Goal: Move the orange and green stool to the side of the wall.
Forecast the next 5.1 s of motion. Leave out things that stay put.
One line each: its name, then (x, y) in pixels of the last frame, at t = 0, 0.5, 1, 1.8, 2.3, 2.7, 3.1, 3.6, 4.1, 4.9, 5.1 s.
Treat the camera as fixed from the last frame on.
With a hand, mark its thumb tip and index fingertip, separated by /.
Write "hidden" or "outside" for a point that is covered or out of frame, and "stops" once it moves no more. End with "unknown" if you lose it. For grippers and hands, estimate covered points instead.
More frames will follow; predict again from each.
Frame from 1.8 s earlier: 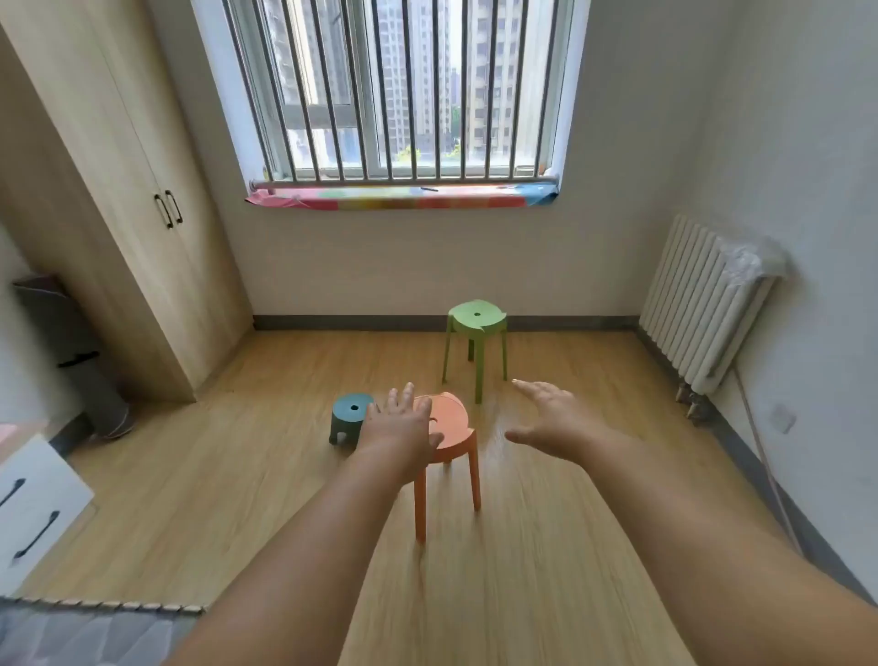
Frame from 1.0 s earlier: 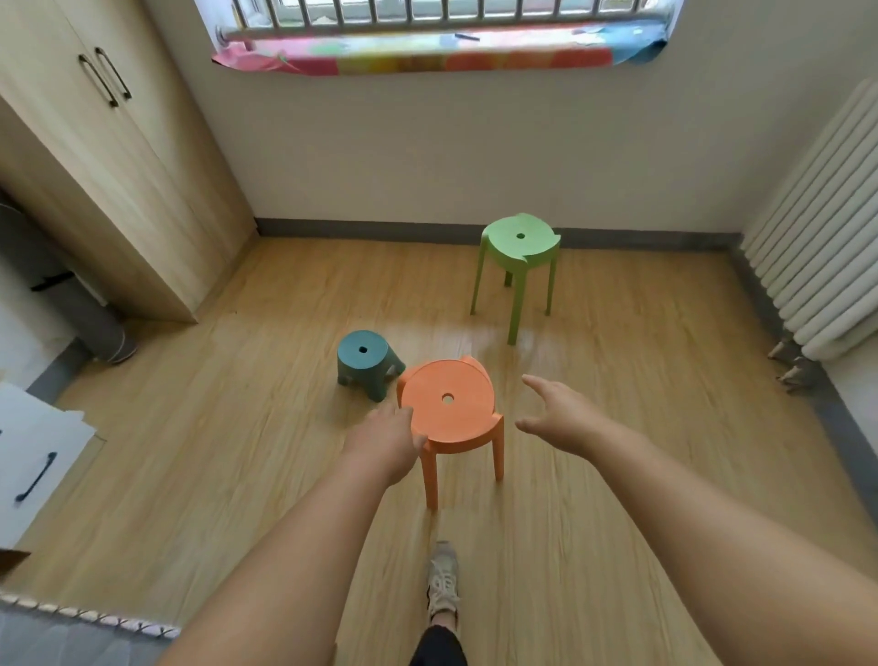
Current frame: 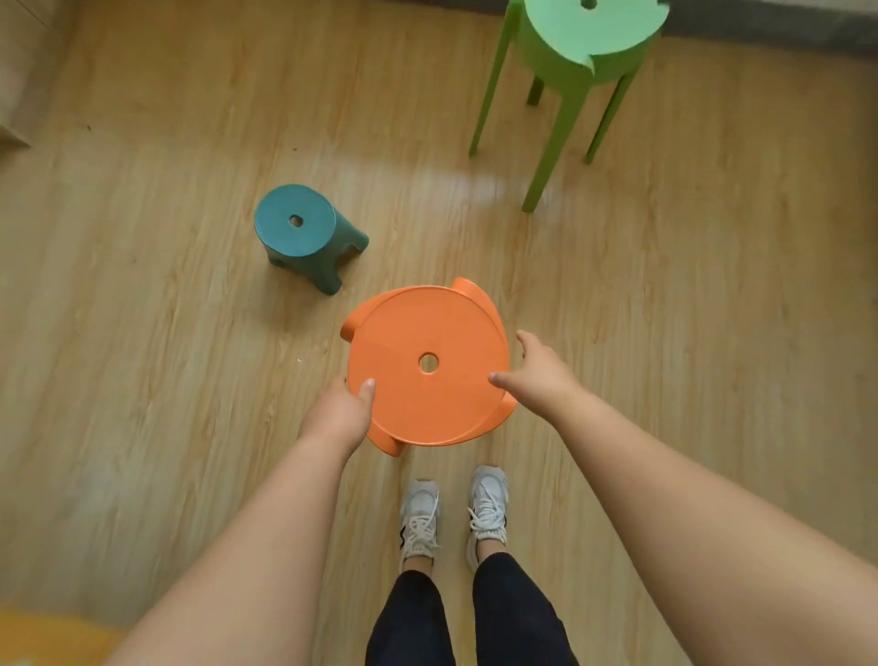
orange plastic stool: (428, 365) (429, 362) (443, 369) (672, 457) outside outside outside outside outside outside outside
left hand: (366, 375)/(347, 377) (381, 372)/(355, 382) (403, 395)/(385, 397) (616, 452)/(583, 424) outside outside outside outside outside outside outside
right hand: (490, 373)/(519, 330) (487, 368)/(495, 349) (493, 369)/(507, 348) (733, 511)/(742, 499) outside outside outside outside outside outside outside

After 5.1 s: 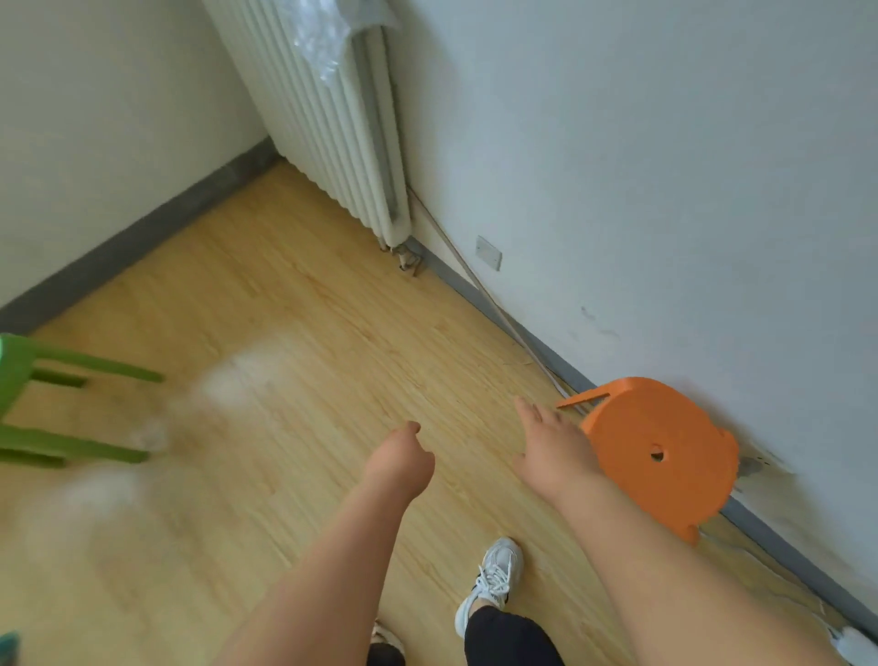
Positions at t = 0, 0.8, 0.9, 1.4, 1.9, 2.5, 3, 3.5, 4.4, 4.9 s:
green plastic stool: (27, 398) (27, 398) (27, 398) (27, 398) (27, 398) (27, 398) (13, 402) (2, 393) (116, 318) (327, 333)
left hand: (421, 451)/(413, 418) outside outside outside outside outside outside outside (5, 305)/(6, 301) (254, 299)/(260, 293)
right hand: (524, 448)/(520, 391) outside outside outside outside outside outside outside (92, 308)/(162, 308) (326, 343)/(372, 356)

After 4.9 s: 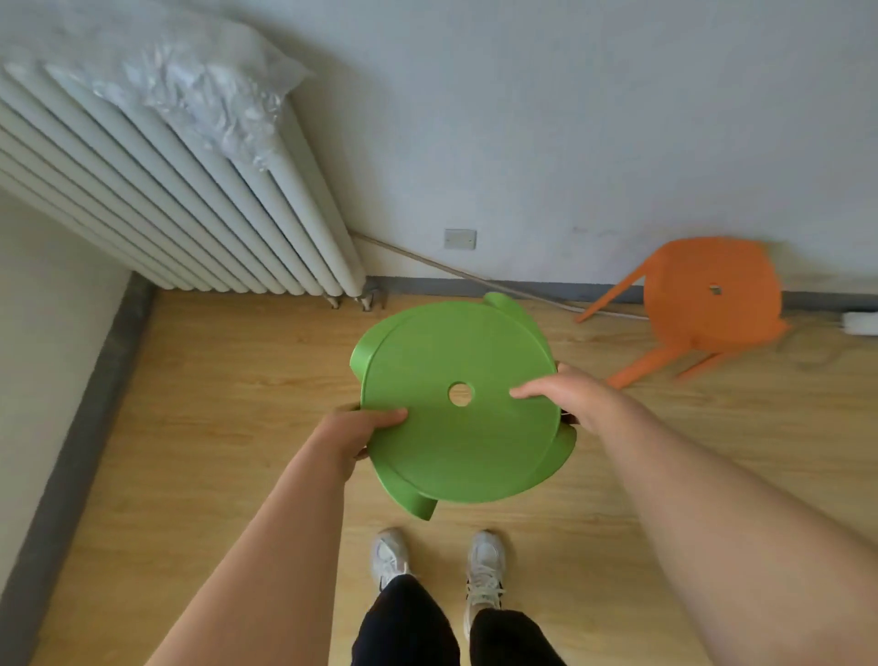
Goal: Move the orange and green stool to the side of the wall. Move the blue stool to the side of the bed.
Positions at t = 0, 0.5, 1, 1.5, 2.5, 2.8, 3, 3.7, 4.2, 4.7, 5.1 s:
green plastic stool: (461, 395) (543, 305) (561, 275) (563, 278) (561, 248) (561, 248) (561, 248) (561, 248) hidden hidden hidden
left hand: (409, 415)/(393, 409) (499, 308)/(487, 306) (526, 285)/(516, 282) (519, 289)/(511, 277) (533, 262)/(522, 253) (494, 260)/(484, 263) (456, 252)/(451, 266) (367, 461)/(359, 464) outside outside outside
right hand: (504, 397)/(525, 379) (581, 316)/(587, 311) (586, 282)/(596, 280) (590, 293)/(599, 284) (559, 258)/(572, 244) (526, 240)/(525, 226) (484, 230)/(476, 220) (400, 408)/(370, 370) outside outside outside

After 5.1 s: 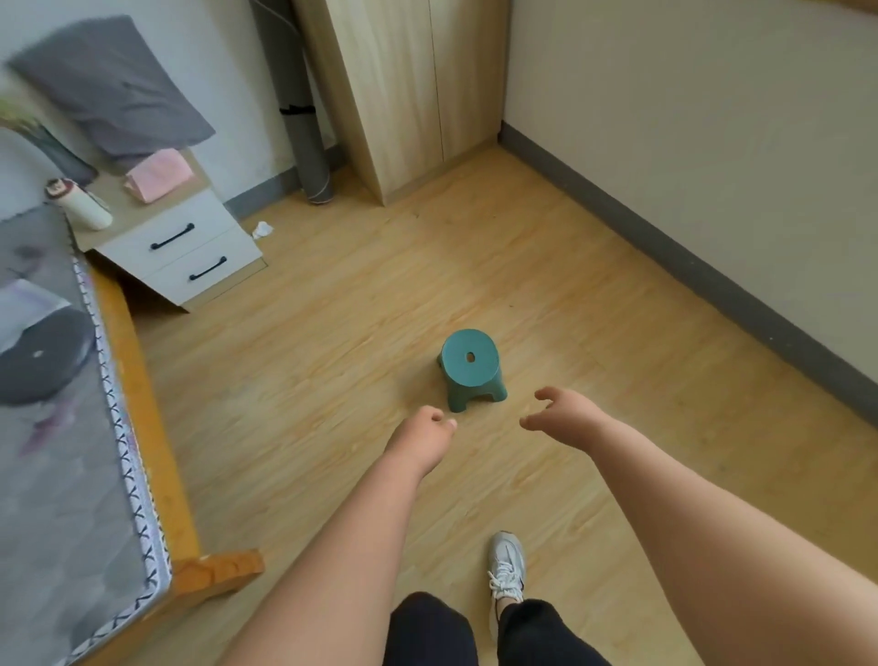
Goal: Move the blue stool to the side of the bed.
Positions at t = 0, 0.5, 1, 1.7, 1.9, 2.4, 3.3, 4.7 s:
small teal-blue stool: (471, 365) (471, 365) (471, 365) (471, 365) (471, 365) (469, 372) (368, 365) (255, 337)
left hand: (451, 417)/(441, 413) (423, 320)/(416, 323) (438, 306)/(435, 312) (456, 352)/(439, 355) (458, 352)/(447, 363) (457, 350)/(450, 364) (324, 335)/(325, 349) (171, 305)/(178, 323)
right hand: (520, 420)/(536, 392) (476, 322)/(492, 305) (483, 306)/(499, 297) (479, 342)/(496, 336) (479, 344)/(499, 341) (473, 351)/(484, 353) (350, 329)/(363, 327) (194, 295)/(209, 292)

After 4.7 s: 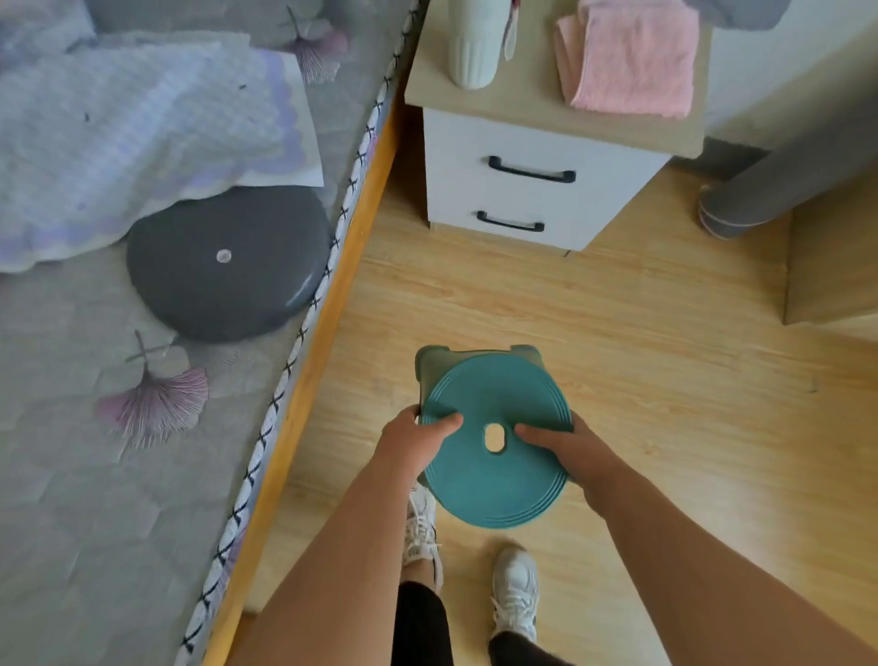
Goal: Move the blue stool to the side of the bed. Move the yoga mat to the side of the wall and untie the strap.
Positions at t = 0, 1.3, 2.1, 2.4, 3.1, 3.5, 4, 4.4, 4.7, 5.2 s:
small teal-blue stool: (494, 437) (456, 398) (463, 391) (463, 391) (463, 391) (463, 391) hidden hidden hidden hidden
rolled gray and pink yoga mat: (796, 176) (796, 176) (796, 176) (796, 176) (796, 176) (796, 176) (796, 176) (796, 176) (796, 176) (873, 138)
left hand: (464, 414)/(439, 410) (444, 379)/(430, 368) (465, 397)/(472, 398) (549, 361)/(553, 367) outside outside outside outside outside outside
right hand: (514, 430)/(528, 408) (492, 386)/(500, 375) (574, 400)/(570, 385) (711, 364)/(699, 338) outside outside outside outside outside outside

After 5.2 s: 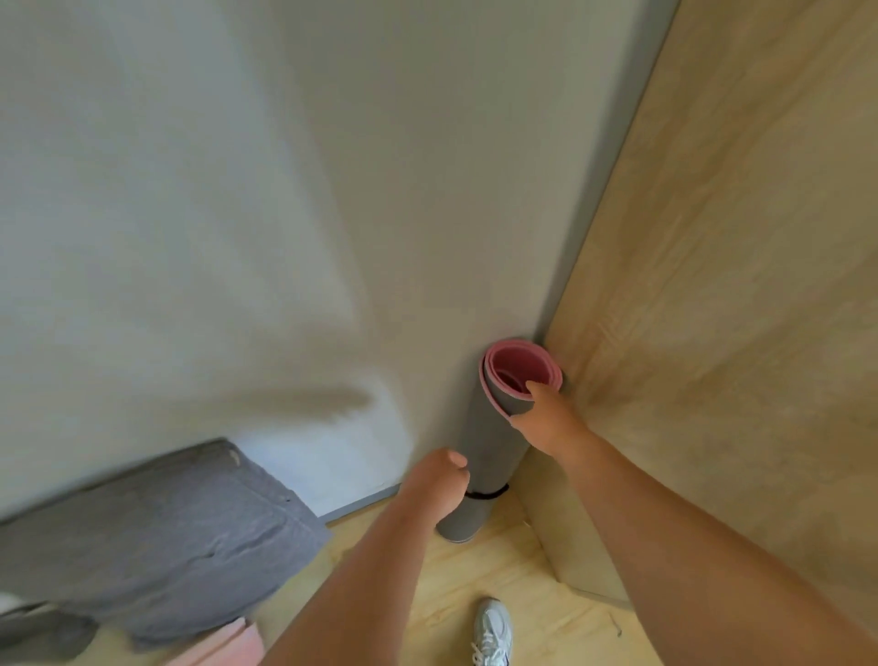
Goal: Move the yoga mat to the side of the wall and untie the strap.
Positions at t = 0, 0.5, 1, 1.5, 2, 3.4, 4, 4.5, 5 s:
rolled gray and pink yoga mat: (494, 437) (482, 480) (497, 559) outside outside hidden hidden hidden hidden
left hand: (454, 473)/(459, 480) (458, 452)/(474, 453) (463, 575)/(498, 561) outside outside unknown
right hand: (515, 416)/(529, 379) (496, 482)/(493, 481) (530, 616)/(508, 588) outside unknown

